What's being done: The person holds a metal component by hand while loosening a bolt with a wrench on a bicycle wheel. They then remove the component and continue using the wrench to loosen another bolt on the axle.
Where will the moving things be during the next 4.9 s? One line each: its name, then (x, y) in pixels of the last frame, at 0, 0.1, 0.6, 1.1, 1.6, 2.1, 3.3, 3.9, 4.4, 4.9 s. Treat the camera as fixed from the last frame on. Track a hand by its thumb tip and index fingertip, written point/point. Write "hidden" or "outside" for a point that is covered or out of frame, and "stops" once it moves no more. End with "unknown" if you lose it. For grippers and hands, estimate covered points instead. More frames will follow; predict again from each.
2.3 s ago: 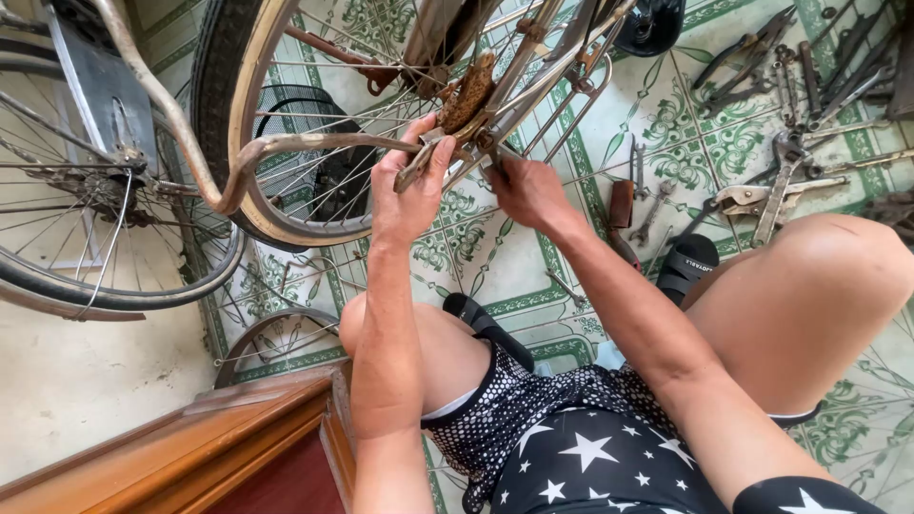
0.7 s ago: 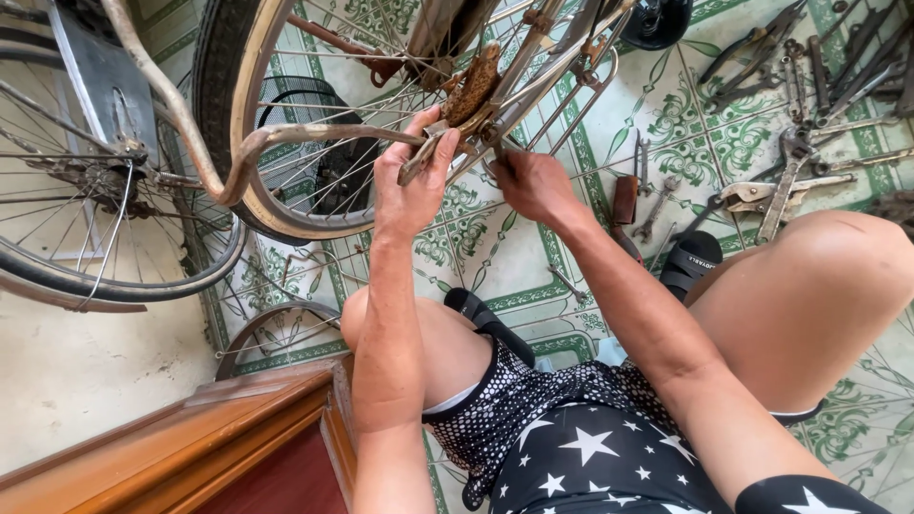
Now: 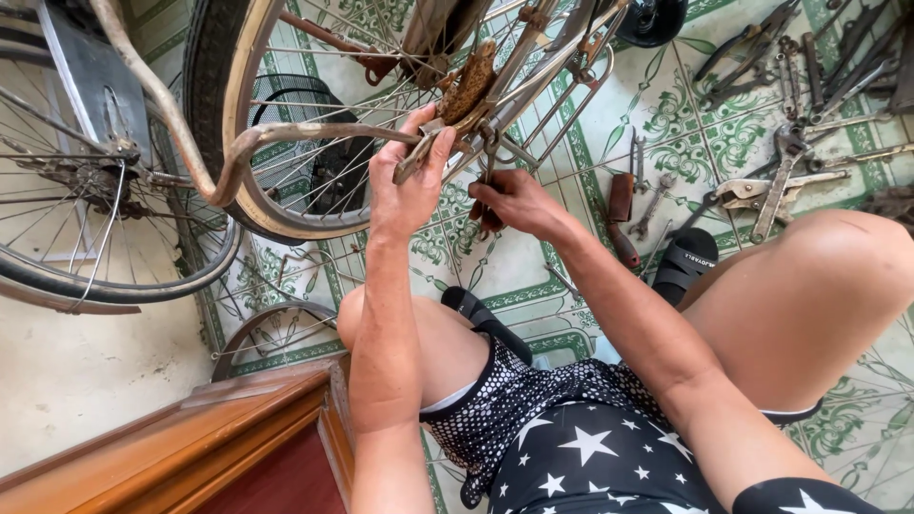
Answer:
metal pliers with dark red handles: (487, 187) (483, 187) (488, 174) (506, 155) (506, 172) (480, 183) (525, 140) (495, 165) (484, 183) (483, 183)
right hand: (472, 186)/(475, 205) (467, 188)/(468, 203) (473, 179)/(479, 194) (496, 154)/(510, 160) (494, 179)/(498, 189) (466, 181)/(467, 203) (510, 145)/(526, 148) (479, 169)/(482, 186) (467, 185)/(468, 198) (468, 185)/(472, 201)

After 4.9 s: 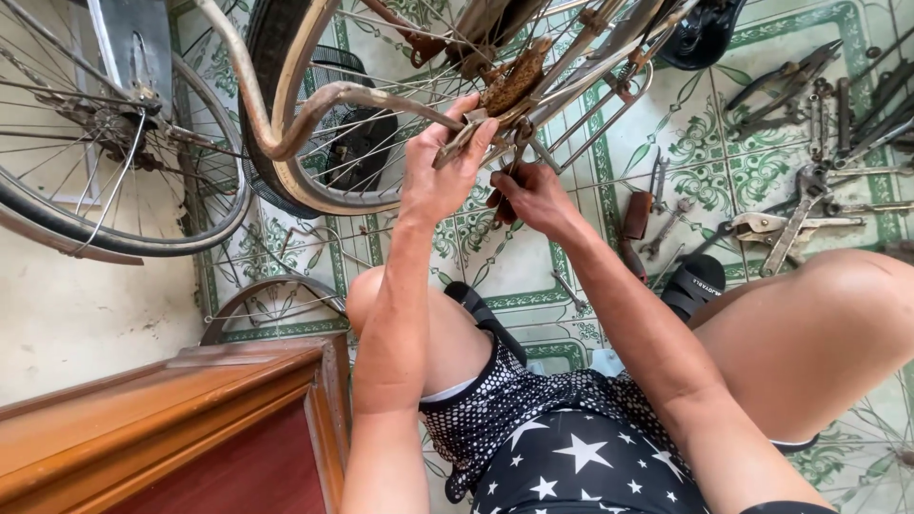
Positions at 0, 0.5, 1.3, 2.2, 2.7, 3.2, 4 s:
metal pliers with dark red handles: (510, 176) (531, 163) (513, 183) (535, 154) (563, 139) (521, 182) (529, 174)
left hand: (492, 126)/(473, 95) (493, 128)/(475, 97) (493, 125)/(478, 96) (506, 117)/(486, 82) (512, 113)/(495, 79) (497, 127)/(480, 97) (497, 133)/(480, 104)
right hand: (496, 176)/(496, 192) (519, 165)/(529, 172) (496, 182)/(495, 199) (520, 157)/(525, 175) (543, 143)/(551, 153) (504, 184)/(502, 199) (514, 177)/(517, 192)

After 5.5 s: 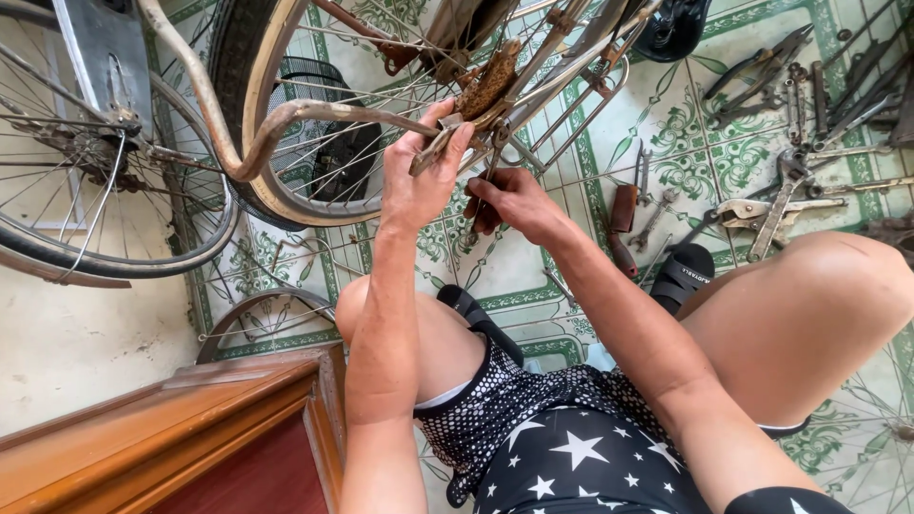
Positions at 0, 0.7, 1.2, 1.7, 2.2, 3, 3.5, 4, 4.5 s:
metal pliers with dark red handles: (487, 184) (524, 151) (499, 178) (487, 182) (511, 161) (488, 181) (502, 169) (515, 155) (506, 180)
right hand: (473, 180)/(471, 201) (515, 151)/(528, 160) (483, 181)/(485, 197) (473, 177)/(474, 196) (501, 160)/(512, 169) (475, 180)/(474, 199) (485, 174)/(489, 189) (507, 156)/(520, 162) (492, 183)/(493, 195)

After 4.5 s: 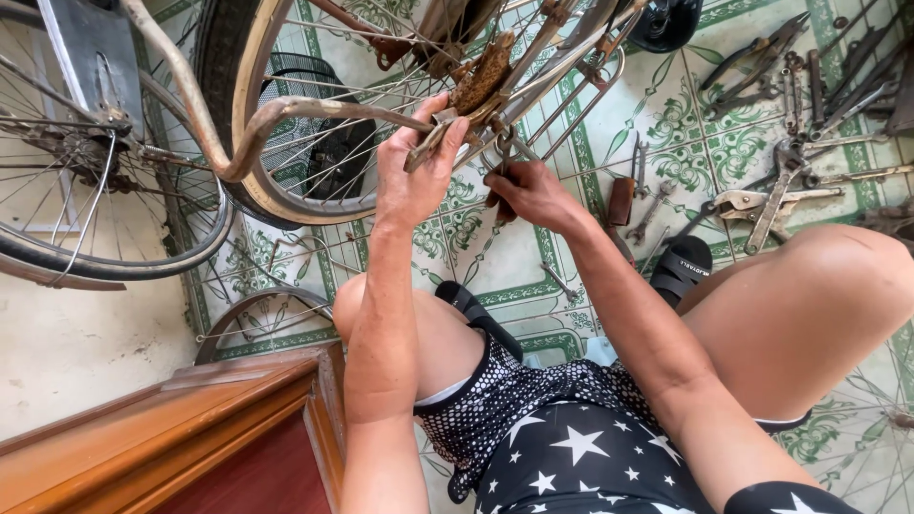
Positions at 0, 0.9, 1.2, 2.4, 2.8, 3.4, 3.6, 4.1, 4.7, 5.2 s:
metal pliers with dark red handles: (504, 176) (500, 166) (515, 151) (485, 181) (509, 162) (516, 166) (499, 178) (489, 179) (508, 160) (514, 159)
right hand: (491, 178)/(492, 191) (484, 168)/(490, 184) (506, 156)/(518, 165) (472, 177)/(470, 195) (499, 164)/(509, 175) (505, 169)/(511, 182) (484, 179)/(484, 196) (476, 172)/(477, 190) (496, 161)/(508, 173) (503, 162)/(514, 172)

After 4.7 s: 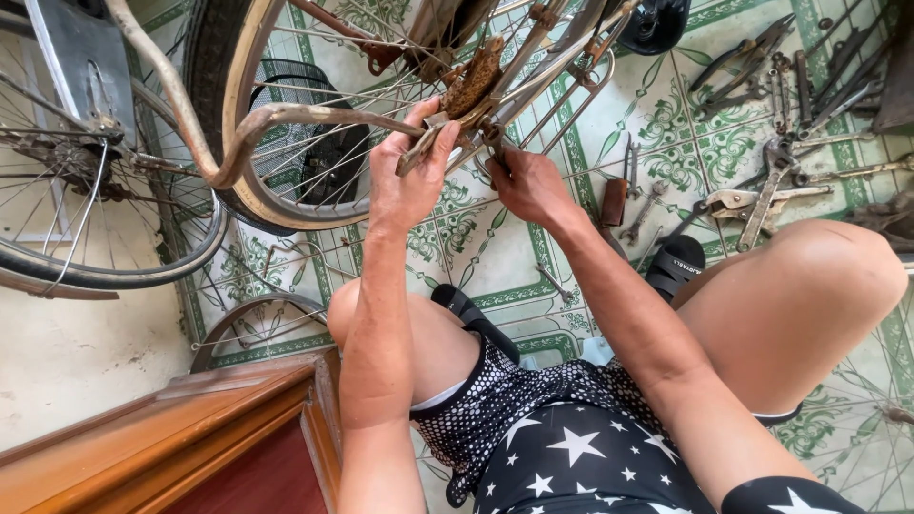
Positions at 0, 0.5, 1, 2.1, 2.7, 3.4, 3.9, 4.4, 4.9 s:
metal pliers with dark red handles: (501, 163) (507, 162) (475, 185) (499, 157) (488, 182) (496, 163) (512, 145) (486, 179) (498, 166)
right hand: (489, 164)/(502, 176) (496, 165)/(507, 175) (462, 177)/(459, 195) (494, 158)/(507, 166) (473, 179)/(473, 196) (485, 166)/(491, 177) (503, 148)/(514, 152) (473, 178)/(474, 194) (483, 165)/(493, 178)

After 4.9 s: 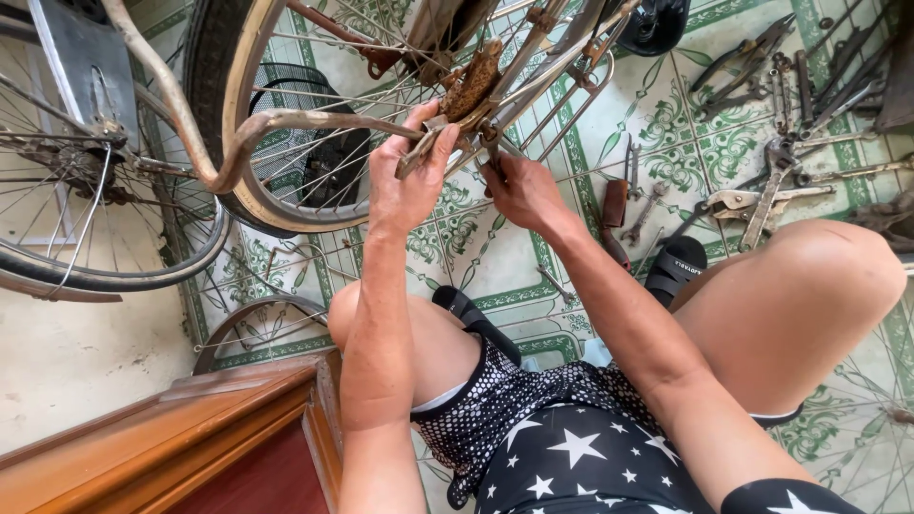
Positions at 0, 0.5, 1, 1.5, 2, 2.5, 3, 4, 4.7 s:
metal pliers with dark red handles: (496, 167) (504, 156) (498, 175) (476, 183) (491, 167) (503, 150) (486, 181) (500, 156) (491, 173)
right hand: (480, 167)/(490, 180) (496, 158)/(510, 164) (485, 177)/(488, 191) (462, 176)/(462, 197) (480, 167)/(486, 179) (497, 151)/(509, 160) (472, 179)/(472, 196) (490, 158)/(504, 170) (476, 174)/(478, 189)

